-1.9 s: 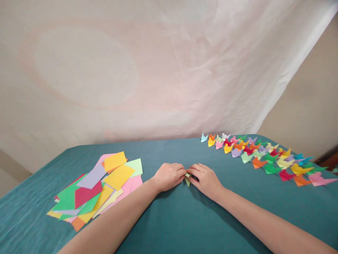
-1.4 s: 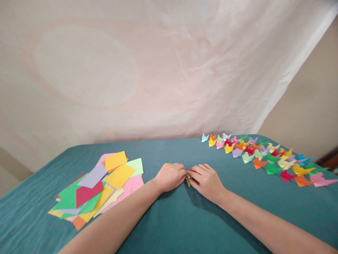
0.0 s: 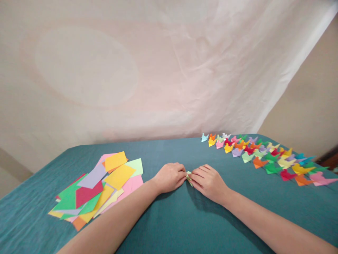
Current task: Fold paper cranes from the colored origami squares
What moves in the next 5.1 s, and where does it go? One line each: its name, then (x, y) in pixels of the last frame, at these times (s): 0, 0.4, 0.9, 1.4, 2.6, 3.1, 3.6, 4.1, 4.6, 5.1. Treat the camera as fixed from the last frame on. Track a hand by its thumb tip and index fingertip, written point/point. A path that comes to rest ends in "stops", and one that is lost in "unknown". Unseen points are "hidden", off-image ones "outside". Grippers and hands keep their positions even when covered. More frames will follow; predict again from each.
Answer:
right hand: (191, 180)/(190, 179) (191, 179)/(191, 181) (192, 179)/(190, 181) (193, 180)/(191, 182) (198, 178)/(187, 176) (194, 179)/(188, 180) (194, 180)/(187, 181) (196, 181)/(188, 182) (200, 184)/(190, 186) (205, 191)/(191, 190)

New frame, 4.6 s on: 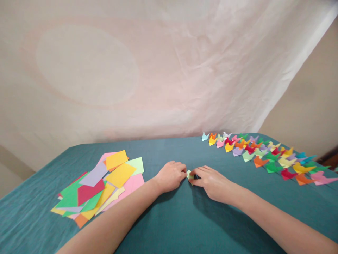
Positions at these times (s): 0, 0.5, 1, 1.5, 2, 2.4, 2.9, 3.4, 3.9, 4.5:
left hand: (184, 177)/(185, 178) (186, 177)/(185, 178) (185, 180)/(186, 179) (188, 188)/(190, 186) (187, 193)/(194, 188) (185, 191)/(193, 187) (186, 191)/(193, 186) (187, 191)/(193, 186) (184, 195)/(197, 191) (185, 185)/(192, 179)
right hand: (200, 183)/(191, 185) (206, 190)/(191, 188) (208, 189)/(192, 189) (209, 190)/(191, 189) (217, 186)/(196, 192) (204, 175)/(189, 173) (200, 178)/(187, 172) (208, 183)/(191, 180) (211, 184)/(192, 186) (211, 181)/(192, 183)

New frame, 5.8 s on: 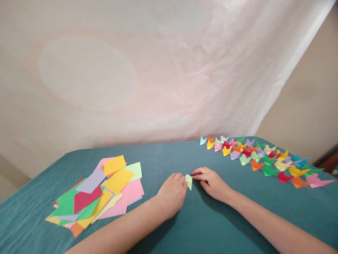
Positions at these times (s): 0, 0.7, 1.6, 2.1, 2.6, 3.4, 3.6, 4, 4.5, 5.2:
left hand: (185, 191)/(188, 186) (181, 195)/(188, 190) (179, 186)/(189, 183) (184, 184)/(189, 182) (188, 186)/(187, 185) (191, 187)/(188, 188) (192, 190)/(189, 189) (182, 184)/(187, 183) (182, 184)/(186, 184) (181, 187)/(190, 184)
right hand: (204, 181)/(190, 180) (199, 184)/(185, 180) (197, 185)/(185, 184) (198, 185)/(186, 182) (200, 185)/(186, 183) (200, 184)/(186, 184) (200, 184)/(186, 185) (200, 184)/(187, 183) (200, 188)/(186, 189) (205, 182)/(193, 190)

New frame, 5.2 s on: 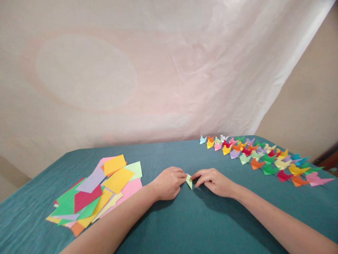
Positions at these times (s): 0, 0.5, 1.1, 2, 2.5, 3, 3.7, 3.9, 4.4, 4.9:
left hand: (181, 186)/(190, 183) (188, 183)/(191, 181) (186, 176)/(186, 177) (190, 184)/(188, 180) (191, 187)/(189, 179) (193, 192)/(191, 181) (194, 195)/(190, 182) (193, 195)/(190, 182) (193, 195)/(191, 182) (192, 198)/(192, 186)
right hand: (205, 181)/(194, 189) (194, 179)/(190, 180) (192, 173)/(192, 178) (192, 175)/(189, 174) (193, 180)/(186, 179) (194, 180)/(188, 178) (189, 173)/(187, 172) (188, 170)/(188, 172) (200, 181)/(188, 177) (200, 184)/(188, 179)

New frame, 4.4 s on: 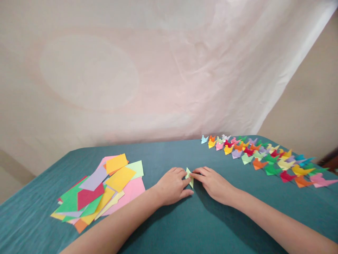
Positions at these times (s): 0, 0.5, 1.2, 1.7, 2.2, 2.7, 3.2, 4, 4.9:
left hand: (194, 194)/(192, 181) (193, 197)/(193, 186) (192, 198)/(192, 185) (192, 200)/(192, 185) (190, 203)/(192, 184) (196, 212)/(193, 183) (196, 213)/(193, 183) (191, 199)/(187, 177) (193, 191)/(189, 178)

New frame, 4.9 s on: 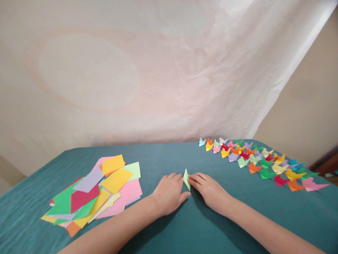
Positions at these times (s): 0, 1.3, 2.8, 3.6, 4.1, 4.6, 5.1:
left hand: (190, 194)/(186, 181) (191, 196)/(191, 178) (191, 201)/(189, 181) (189, 205)/(191, 190) (189, 205)/(191, 189) (189, 206)/(192, 189) (190, 199)/(188, 189)

